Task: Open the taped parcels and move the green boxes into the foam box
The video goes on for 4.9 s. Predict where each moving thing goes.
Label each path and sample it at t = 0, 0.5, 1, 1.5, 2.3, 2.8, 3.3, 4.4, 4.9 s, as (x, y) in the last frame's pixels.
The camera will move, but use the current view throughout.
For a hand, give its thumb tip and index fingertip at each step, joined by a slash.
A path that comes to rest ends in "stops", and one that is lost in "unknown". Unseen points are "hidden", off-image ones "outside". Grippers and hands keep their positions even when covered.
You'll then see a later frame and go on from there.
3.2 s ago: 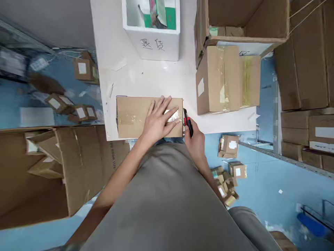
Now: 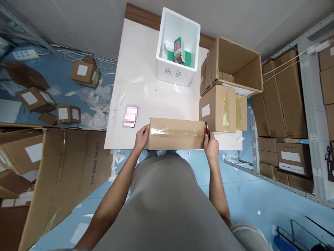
long taped cardboard parcel: (176, 134) (175, 138) (169, 139) (167, 139) (171, 140) (177, 135) (178, 135) (165, 135) (184, 130)
red and black utility knife: (207, 130) (172, 135) (164, 141) (165, 144) (162, 142) (180, 137) (204, 137) (196, 138) (208, 127)
left hand: (151, 125)/(153, 125) (157, 139)/(156, 126) (155, 145)/(156, 127) (155, 149)/(156, 131) (154, 147)/(156, 127) (165, 136)/(161, 123) (175, 130)/(170, 121) (146, 127)/(132, 121) unknown
right hand: (207, 135)/(207, 133) (173, 138)/(170, 132) (169, 144)/(164, 137) (175, 146)/(164, 140) (174, 146)/(163, 138) (191, 139)/(181, 135) (216, 138)/(203, 136) (196, 135)/(192, 136) (210, 131)/(209, 125)

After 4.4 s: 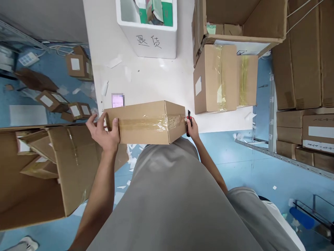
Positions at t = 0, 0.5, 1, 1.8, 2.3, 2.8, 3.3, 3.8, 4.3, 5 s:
long taped cardboard parcel: (147, 123) (165, 115) (162, 120) (155, 119) (155, 121) (160, 120) (140, 116) (139, 118) (139, 117) (143, 121)
red and black utility knife: (188, 121) (196, 108) (205, 112) (152, 132) (154, 144) (206, 123) (181, 124) (175, 116) (175, 113) (179, 130)
right hand: (188, 119)/(184, 119) (195, 114)/(196, 106) (182, 119)/(187, 104) (136, 139)/(143, 125) (142, 159)/(148, 143) (194, 123)/(200, 113) (175, 126)/(175, 120) (174, 117)/(173, 112) (172, 115)/(174, 107) (179, 138)/(183, 126)

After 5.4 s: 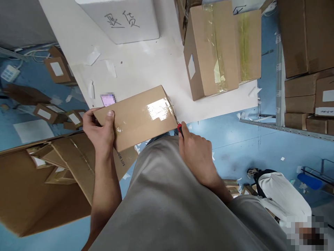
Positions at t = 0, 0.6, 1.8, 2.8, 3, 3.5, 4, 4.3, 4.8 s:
long taped cardboard parcel: (138, 118) (137, 118) (139, 118) (154, 103) (141, 106) (141, 111) (138, 119) (138, 114) (141, 110)
red and black utility knife: (180, 128) (180, 127) hidden (191, 116) stops
left hand: (112, 115)/(100, 110) (111, 115)/(99, 112) (112, 111)/(102, 107) (122, 106)/(133, 109) (96, 105)/(113, 105) (94, 118)/(105, 114) (102, 122)/(105, 128) (108, 136)/(104, 133) (141, 141)/(135, 119)
right hand: (182, 136)/(183, 123) (184, 136)/(183, 123) (180, 106)/(174, 104) (192, 98)/(196, 97) (188, 101)/(190, 102) (172, 104)/(172, 103) (168, 124)/(166, 102) (176, 88)/(183, 99) (167, 62)/(174, 79)

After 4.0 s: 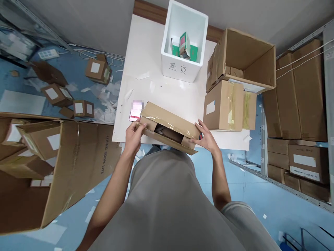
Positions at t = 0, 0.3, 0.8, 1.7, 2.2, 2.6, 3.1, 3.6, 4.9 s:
long taped cardboard parcel: (170, 128) (173, 125) (174, 123) (167, 122) (175, 116) (172, 110) stops
green and pink product box: hidden (162, 123) (162, 123) (156, 123) (160, 111) (156, 103) (165, 109) (172, 114) (183, 114)
left hand: (147, 122)/(142, 127) (146, 134)/(140, 130) (162, 147)/(168, 128) (150, 127)/(157, 118) (152, 120)/(145, 106) (149, 112)/(138, 103) (164, 123)/(149, 110) (161, 128)/(156, 119) (177, 134)/(171, 113)
right hand: (189, 140)/(192, 123) (206, 117)/(205, 125) (203, 101)/(202, 111) (202, 104)/(199, 110) (203, 103)/(206, 103) (187, 102)/(196, 83) (176, 94)/(185, 85) (179, 86)/(186, 85) (200, 86)/(198, 84)

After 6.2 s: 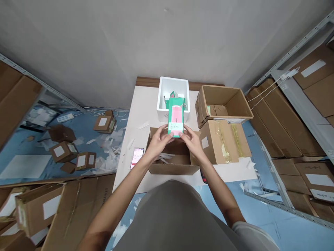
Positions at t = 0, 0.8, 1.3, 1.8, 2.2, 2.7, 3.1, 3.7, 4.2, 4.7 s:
long taped cardboard parcel: (173, 153) (173, 153) (172, 160) (223, 201) outside (217, 220) stops
green and pink product box: (176, 117) (182, 102) stops
taped cardboard parcel with white labels: (219, 142) (219, 142) (219, 142) (219, 142) (219, 142) (219, 142) (222, 140) (204, 144) (178, 144) (176, 142)
left hand: (175, 133)/(171, 124) (144, 157)/(144, 155) unknown
right hand: (179, 131)/(179, 123) (206, 158)/(202, 156) (207, 174)/(202, 169) outside/(262, 239) outside (291, 232)/(285, 227) (230, 154)/(232, 150) (198, 161)/(202, 156) (158, 167)/(166, 158) (199, 152)/(202, 144)

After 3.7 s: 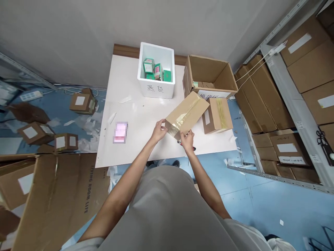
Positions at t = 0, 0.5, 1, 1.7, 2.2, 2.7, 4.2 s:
taped cardboard parcel with white labels: (187, 116) (160, 116) (159, 115) (158, 134) (162, 126) stops
left hand: (166, 129)/(166, 119) (133, 123)/(134, 113) (143, 137)/(141, 126) (141, 153)/(138, 147) (141, 142)/(137, 138) (137, 141)/(139, 139) (140, 144)/(140, 138)
right hand: (181, 131)/(185, 128) (138, 136)/(148, 129) (182, 124)/(186, 118) (181, 147)/(181, 142) (183, 136)/(184, 129) (186, 137)/(185, 135) unknown

